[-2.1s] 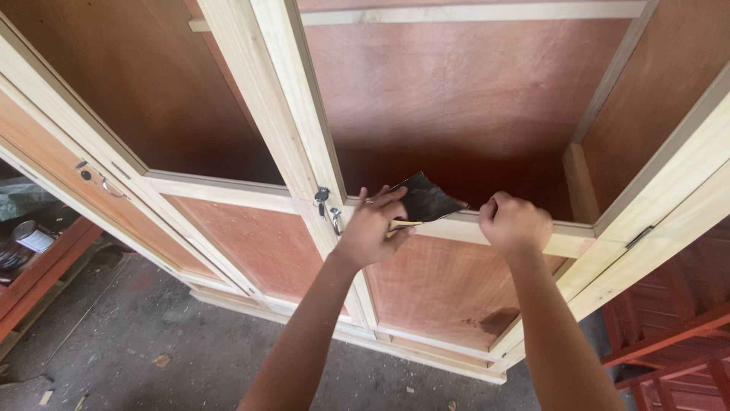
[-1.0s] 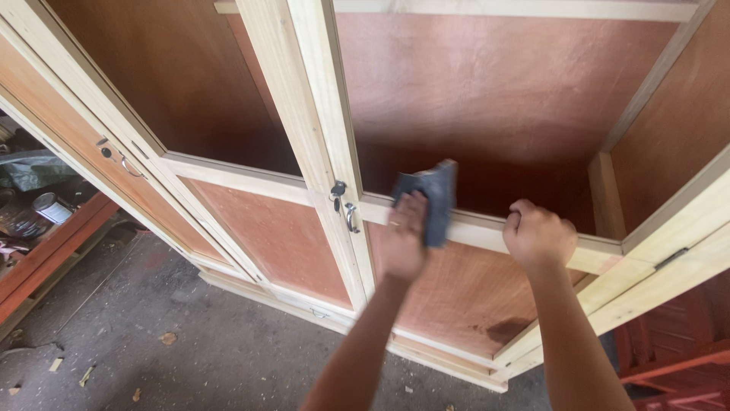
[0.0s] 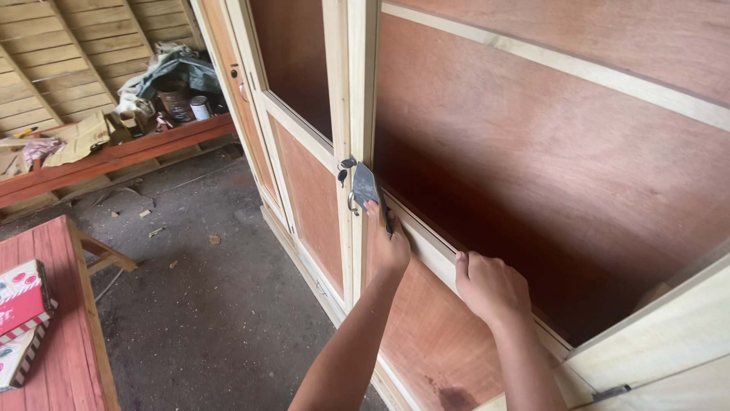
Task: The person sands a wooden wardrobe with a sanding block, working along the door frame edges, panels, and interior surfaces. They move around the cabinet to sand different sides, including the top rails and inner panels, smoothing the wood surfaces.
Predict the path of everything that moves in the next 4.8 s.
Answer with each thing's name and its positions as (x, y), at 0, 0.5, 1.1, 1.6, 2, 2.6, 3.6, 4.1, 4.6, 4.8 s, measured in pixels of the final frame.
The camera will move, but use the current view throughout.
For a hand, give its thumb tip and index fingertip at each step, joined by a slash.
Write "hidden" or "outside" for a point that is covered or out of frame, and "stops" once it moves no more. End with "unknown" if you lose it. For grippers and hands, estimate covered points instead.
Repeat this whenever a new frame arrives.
dark gray folded sandpaper: (370, 194) (368, 194) (406, 229) (405, 218) (385, 203) (413, 230) (215, 186) (208, 161) (174, 125) (148, 113)
left hand: (394, 209)/(370, 189) (387, 216)/(371, 194) (416, 249)/(397, 223) (419, 248)/(401, 220) (403, 225)/(386, 211) (429, 254)/(414, 223) (201, 194)/(214, 194) (187, 164)/(197, 171) (127, 100)/(124, 94) (108, 90)/(107, 86)
right hand: (463, 253)/(469, 282) (457, 253)/(463, 273) (453, 244)/(456, 260) (450, 241)/(454, 258) (451, 239)/(454, 258) (451, 239)/(455, 252) (248, 173)/(240, 166) (222, 145)/(212, 144) (181, 117)/(178, 113) (155, 105)/(154, 102)

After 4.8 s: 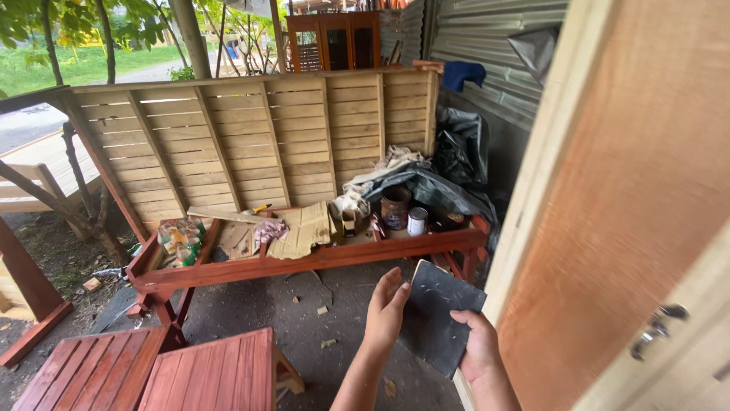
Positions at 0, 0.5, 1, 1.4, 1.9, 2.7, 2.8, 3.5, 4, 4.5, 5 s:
dark gray folded sandpaper: (440, 317) (333, 287) (326, 266) (372, 240) (412, 212) (359, 183) (357, 183) (410, 201) (532, 267) (617, 283) (565, 230)
left hand: (406, 284)/(397, 268) (316, 265)/(316, 261) (317, 253)/(309, 254) (363, 221)/(367, 225) (407, 199)/(412, 204) (353, 178)/(354, 172) (351, 175)/(354, 174) (398, 180)/(398, 185) (493, 222)/(497, 233) (551, 167)/(559, 164) (560, 148)/(596, 130)
right hand: (458, 313)/(448, 297) (352, 267)/(345, 266) (348, 246)/(343, 248) (393, 227)/(386, 227) (431, 202)/(425, 193) (360, 172)/(358, 172) (359, 176)/(357, 176) (427, 203)/(424, 200) (537, 267)/(550, 267) (605, 268)/(640, 279) (546, 233)/(574, 211)

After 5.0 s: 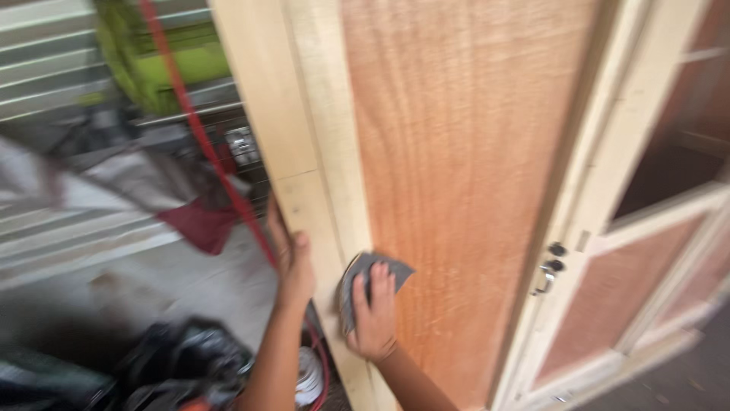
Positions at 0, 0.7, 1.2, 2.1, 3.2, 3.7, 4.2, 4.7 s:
dark gray folded sandpaper: (371, 288) (378, 282) (387, 301) (393, 267) (397, 278) (393, 200) (420, 276) (440, 328)
left hand: (301, 234)/(275, 192) (290, 237)/(305, 189) (286, 236)/(313, 191) (315, 231)/(320, 194) (328, 217)/(327, 186) (325, 206)/(312, 175) (373, 272)/(341, 232) (437, 310)/(408, 274)
right hand: (352, 311)/(359, 268) (342, 313)/(356, 265) (351, 315)/(376, 271) (352, 296)/(384, 250) (361, 293)/(392, 255) (373, 238)/(379, 186) (444, 292)/(420, 253) (457, 314)/(440, 300)

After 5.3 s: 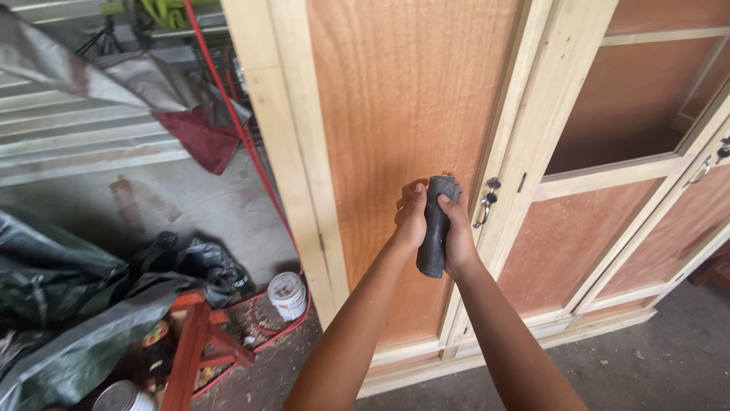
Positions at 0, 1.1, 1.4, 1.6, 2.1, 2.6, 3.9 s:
dark gray folded sandpaper: (437, 225) (533, 121) (555, 49) (540, 101) (536, 115) (514, 171) (517, 160)
left hand: (419, 178)/(428, 178) (495, 97)/(485, 65) (490, 100)/(481, 70) (488, 103)/(479, 72) stops
right hand: (446, 196)/(441, 185) (537, 104)/(546, 104) (555, 39)/(566, 42) (532, 85)/(552, 78) (533, 99)/(550, 92) (513, 157)/(519, 160) (516, 152)/(521, 156)

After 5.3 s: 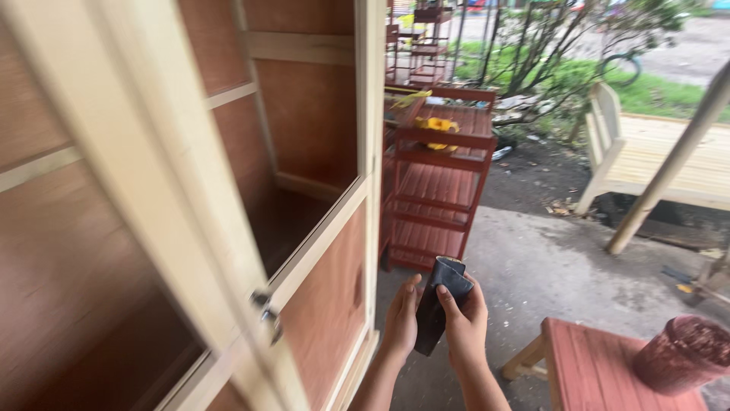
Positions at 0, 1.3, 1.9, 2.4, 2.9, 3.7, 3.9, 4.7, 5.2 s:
dark gray folded sandpaper: (440, 303) (501, 197) (430, 197) (376, 210) (375, 175) (337, 40) (335, 40) (343, 80) (346, 111)
left hand: (410, 283)/(420, 273) (487, 185)/(498, 192) (417, 189)/(426, 194) (353, 204)/(370, 200) (319, 189)/(326, 192) (311, 100)/(296, 98) (307, 109)/(300, 105) (298, 110)/(297, 107) (293, 113)/(301, 112)
right hand: (444, 288)/(454, 270) (492, 190)/(509, 179) (428, 187)/(432, 178) (378, 194)/(368, 200) (385, 161)/(374, 164) (312, 59)/(314, 17) (311, 68)/(312, 26) (325, 103)/(319, 68) (328, 134)/(324, 102)

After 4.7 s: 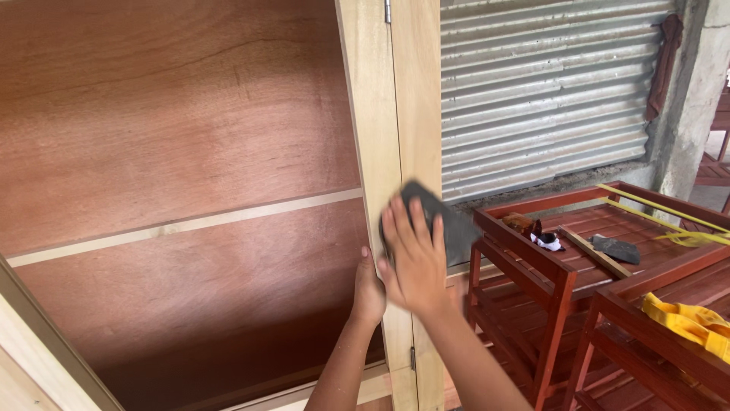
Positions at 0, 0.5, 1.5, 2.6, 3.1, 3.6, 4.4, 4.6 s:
dark gray folded sandpaper: (428, 228) (433, 268) (426, 143) (434, 231) (436, 290) (412, 140) (430, 278) (381, 276)
left hand: (362, 248)/(389, 236) (361, 248)/(395, 242) (366, 251)/(389, 240) (363, 248)/(388, 242) (363, 248)/(388, 245) (364, 250)/(387, 242) (358, 266)/(365, 256) (318, 260)/(323, 245)
right hand: (380, 255)/(388, 208) (389, 292)/(396, 249) (374, 182)/(386, 129) (384, 255)/(401, 205) (392, 313)/(404, 268) (351, 176)/(367, 112) (387, 302)/(393, 259) (384, 291)/(378, 273)

